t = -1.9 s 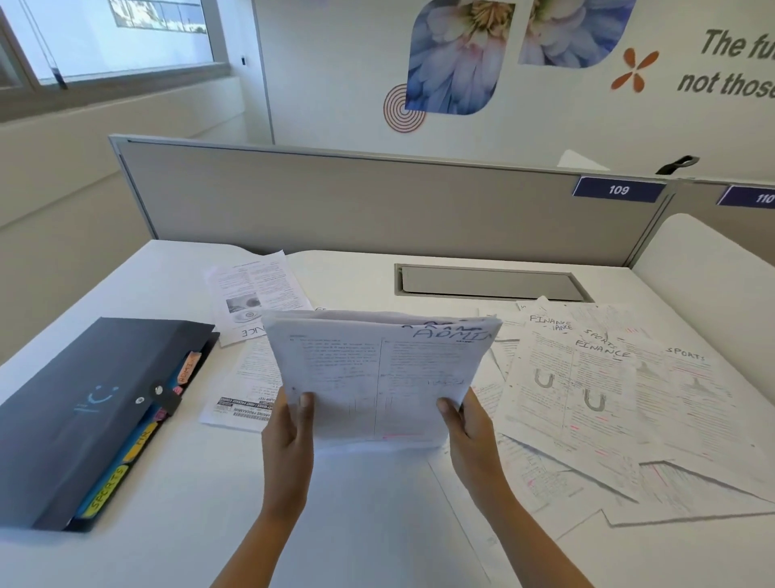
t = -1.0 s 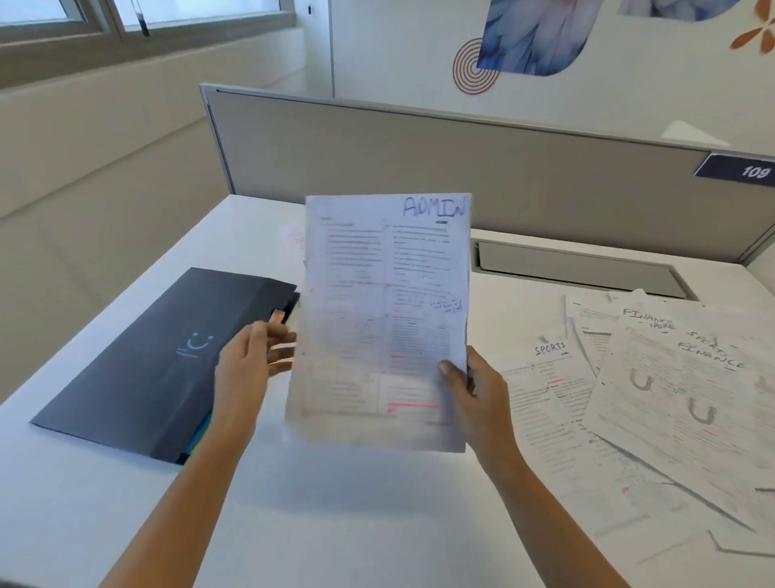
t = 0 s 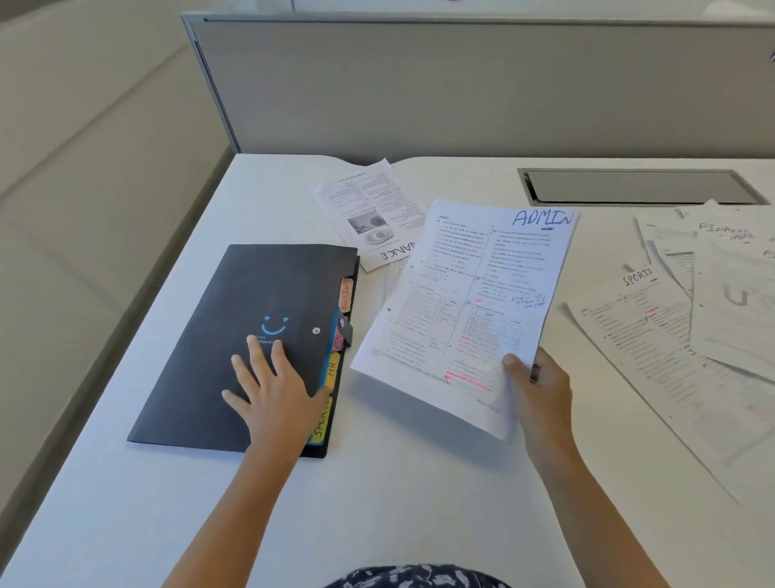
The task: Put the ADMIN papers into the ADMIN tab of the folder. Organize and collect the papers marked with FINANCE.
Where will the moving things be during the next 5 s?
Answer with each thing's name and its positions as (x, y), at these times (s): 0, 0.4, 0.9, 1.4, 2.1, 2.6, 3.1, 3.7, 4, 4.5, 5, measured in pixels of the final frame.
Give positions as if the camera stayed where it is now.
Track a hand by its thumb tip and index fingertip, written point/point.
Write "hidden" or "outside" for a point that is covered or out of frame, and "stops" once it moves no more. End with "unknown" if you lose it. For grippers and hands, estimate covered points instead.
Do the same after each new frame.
stack of ADMIN papers: (470, 313) (477, 319) (469, 318) (376, 290) (296, 311) hidden hidden hidden hidden hidden hidden
dark folder with smiley and colored tabs: (248, 339) (247, 337) (241, 332) (235, 321) (241, 330) (249, 345) (279, 345) stops
FINANCE sheet with black banners: (468, 296) (468, 296) (468, 296) (468, 296) (468, 296) (468, 296) (546, 302) (710, 368) (741, 360) outside (754, 372)
FINANCE sheet with horseshoe diagrams: (739, 303) (739, 303) (739, 303) (739, 303) (739, 303) (739, 303) (739, 303) (739, 303) (739, 303) (739, 303) (755, 312)
left hand: (328, 381)/(270, 342) (316, 365)/(257, 340) (250, 356)/(268, 364) (252, 336)/(254, 355) (266, 333)/(268, 341) (313, 348)/(296, 308) (410, 362)/(432, 348) (524, 398)/(517, 369) (509, 366)/(468, 347) (512, 353)/(511, 333) (499, 364)/(499, 344)
right hand: (513, 359)/(505, 352) (520, 365)/(514, 356) (515, 358)/(505, 353) (428, 331)/(429, 356) (289, 343)/(295, 346) (409, 330)/(402, 314) (520, 373)/(512, 349) (597, 383)/(616, 356) (608, 370)/(601, 354) (700, 340)/(707, 327) outside

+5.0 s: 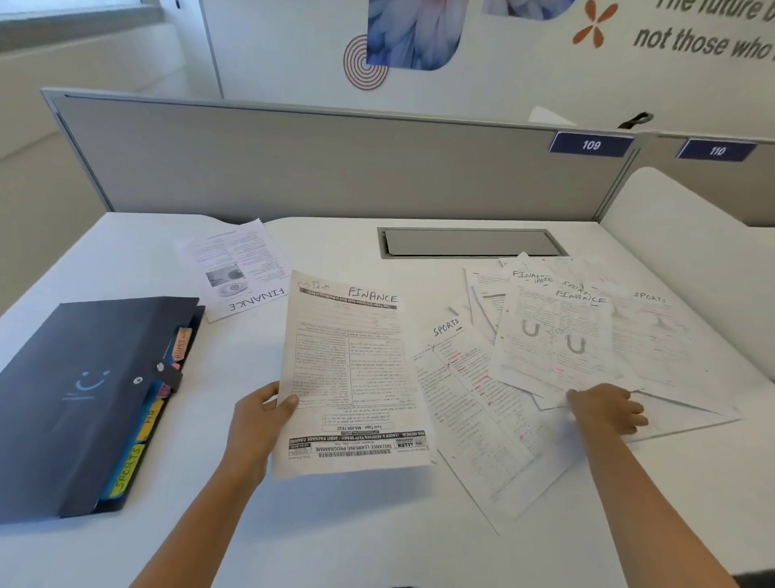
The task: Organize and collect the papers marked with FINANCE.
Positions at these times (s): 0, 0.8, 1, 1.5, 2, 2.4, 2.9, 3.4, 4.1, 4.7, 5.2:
FINANCE sheet with black banners: (351, 376) (359, 400) (371, 459) (370, 475) (370, 450) (367, 450) (351, 452) (362, 451) (372, 453) (379, 453) hidden
FINANCE sheet with horseshoe diagrams: (557, 342) (438, 332) (378, 371) (376, 386) (373, 373) (377, 377) (443, 443) (406, 445) (409, 445) (411, 444) hidden
FINANCE sheet with text and red marks: hidden (562, 339) (562, 339) (562, 339) (560, 334) (508, 323) (382, 358) (369, 368) (372, 369) (360, 376) (375, 294)
FINANCE sheet with axis graphs: hidden hidden hidden hidden hidden (545, 308) (545, 308) (525, 311) (546, 314) (438, 268) (386, 381)
left hand: (295, 398)/(297, 380) (305, 409)/(308, 400) (300, 399)/(315, 411) (318, 423)/(312, 404) (314, 409)/(310, 391) (316, 407)/(314, 388) (306, 367)/(319, 388) (310, 402)/(309, 395) (308, 406)/(311, 399) (302, 400)/(316, 414) (319, 400)/(326, 408)
right hand: (574, 401)/(617, 409) (490, 400)/(487, 394) (446, 419)/(442, 412) (515, 389)/(529, 377) (557, 392)/(559, 392) (481, 383)/(480, 356) (356, 398)/(354, 395) (540, 355)/(558, 347) (569, 344)/(582, 341) (481, 317)/(486, 315) (439, 409)/(454, 383)

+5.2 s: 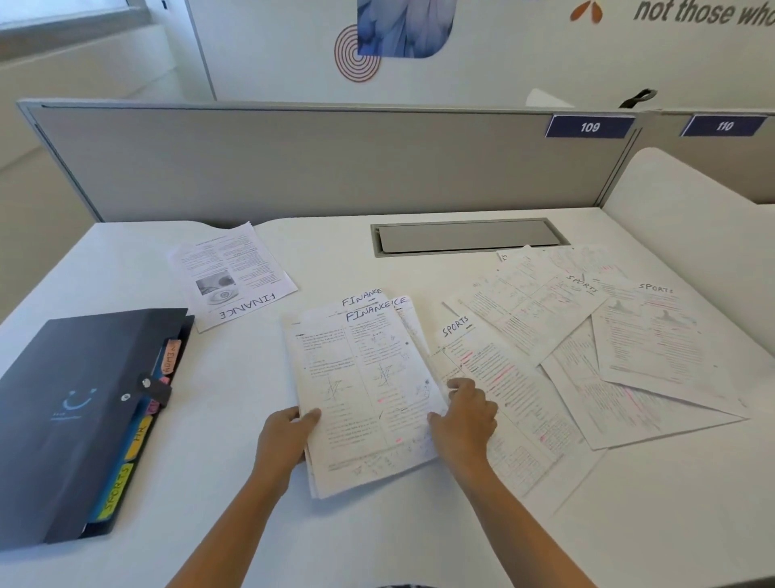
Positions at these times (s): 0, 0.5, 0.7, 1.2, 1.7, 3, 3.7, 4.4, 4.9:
FINANCE sheet with text and red marks: (361, 299) (368, 262) (378, 255) (387, 271) (412, 260) (439, 283) (431, 286) (433, 244) (404, 205)
FINANCE sheet with axis graphs: (366, 398) (356, 367) (371, 352) (371, 344) (388, 341) (425, 368) (424, 374) (436, 354) (435, 252)
FINANCE sheet with eye pictures: (230, 275) (230, 275) (230, 275) (237, 266) (292, 314) (299, 353) (298, 335) (293, 279) (389, 344)
left hand: (311, 410)/(319, 417) (306, 399)/(305, 395) (289, 367)/(284, 358) (270, 325)/(246, 304) (263, 357)/(259, 356) (261, 397)/(231, 378) (235, 356)/(225, 334) (173, 243)/(190, 249) (277, 282)/(278, 288)
right hand: (436, 414)/(451, 386) (424, 379)/(431, 371) (430, 369)/(436, 362) (432, 371)/(436, 364) (453, 366)/(455, 361) (490, 382)/(493, 375) (488, 382)/(490, 377) (501, 357)/(500, 351) (470, 356)/(464, 354)

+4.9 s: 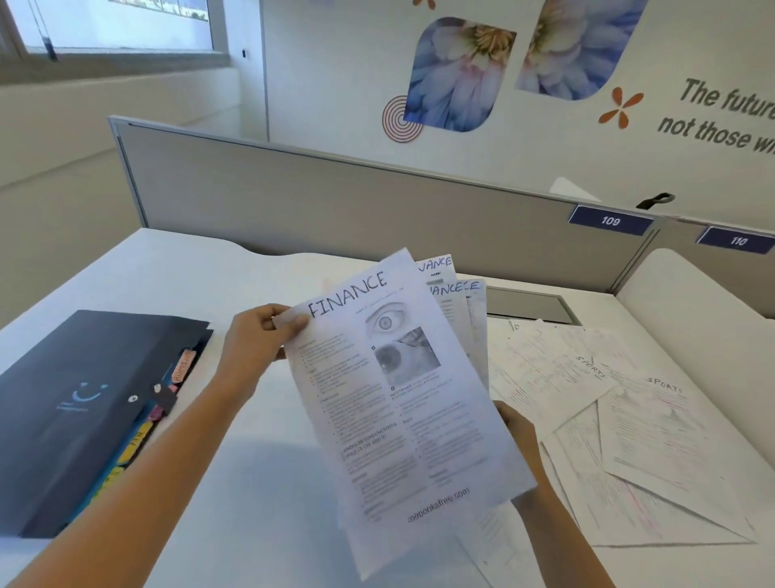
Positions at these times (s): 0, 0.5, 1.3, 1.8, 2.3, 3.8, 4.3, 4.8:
FINANCE sheet with text and red marks: (434, 265) (366, 270) hidden hidden hidden hidden hidden hidden
FINANCE sheet with eye pictures: (400, 394) (354, 423) (366, 356) (367, 367) (383, 366) (370, 420) (350, 416) (343, 428)
SPORTS sheet with peak graphs: (668, 446) (668, 446) (668, 446) (668, 446) (668, 446) (668, 446) (533, 379) (513, 367)
SPORTS sheet with two text columns: (612, 500) (612, 500) (612, 500) (612, 500) (612, 500) (573, 489) (467, 437) (473, 414)
left hand: (307, 315)/(305, 321) (295, 295)/(294, 307) (294, 262)/(278, 268) (314, 343)/(307, 340) (328, 367)/(330, 361) (325, 407)/(324, 393) (309, 414)/(308, 400) (297, 420)/(295, 405)
right hand: (474, 420)/(469, 417) (435, 417)/(432, 414) (428, 363)/(438, 355) (423, 389)/(440, 370) (472, 409)/(467, 408) (493, 460)/(522, 441) (474, 448)/(454, 418) (515, 430)/(521, 418)

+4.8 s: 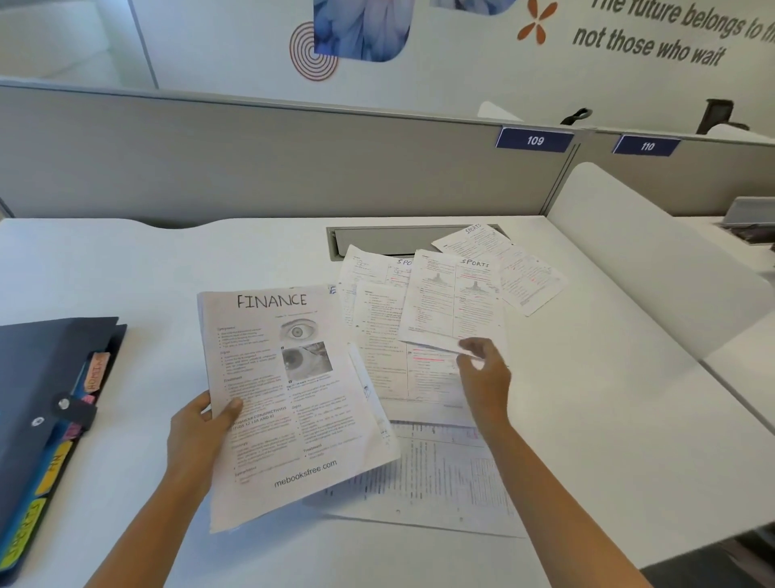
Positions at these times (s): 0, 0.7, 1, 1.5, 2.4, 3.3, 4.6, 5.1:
FINANCE sheet with eye pictures: (294, 398) (291, 384) (304, 385) (320, 388) (338, 323) (330, 261) (296, 336) (265, 312)
SPORTS sheet with peak graphs: (454, 303) (509, 320) (524, 339) (506, 324) stops
left hand: (242, 400)/(237, 386) (242, 383)/(237, 368) (254, 381)/(249, 367) (268, 383)/(263, 372) (236, 314)/(248, 333) (213, 251)/(207, 249) (219, 337)/(232, 339) (178, 335)/(191, 356)
right hand: (465, 362)/(470, 349) (546, 381)/(539, 373) (554, 411)/(579, 405) (456, 386)/(479, 366) (402, 324)/(399, 322) (390, 280)/(402, 266) (357, 330)/(380, 299) (338, 334)/(340, 337)

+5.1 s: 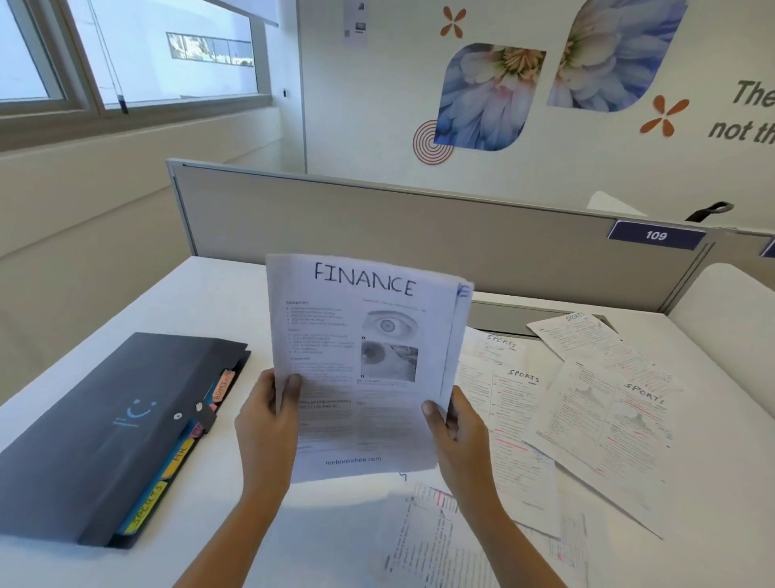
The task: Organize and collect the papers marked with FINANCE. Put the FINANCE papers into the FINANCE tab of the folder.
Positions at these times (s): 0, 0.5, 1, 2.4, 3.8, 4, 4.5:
dark folder with smiley and colored tabs: (121, 430) (121, 430) (62, 411) (43, 407) (10, 408) (0, 404) (10, 414)
FINANCE sheet with eye pictures: (366, 367) (352, 390) (318, 398) (298, 406) (272, 404) (249, 397) (244, 383)
left hand: (297, 373)/(302, 393) (220, 407)/(225, 395) (175, 454)/(126, 420) (152, 439)/(148, 405) (90, 432)/(129, 385) (79, 425)/(127, 378) (109, 437)/(131, 416)
right hand: (424, 401)/(426, 405) (405, 426)/(409, 449) (357, 433)/(351, 437) (338, 444)/(331, 448) (316, 436)/(308, 435) (301, 425)/(287, 425) (295, 410)/(286, 419)

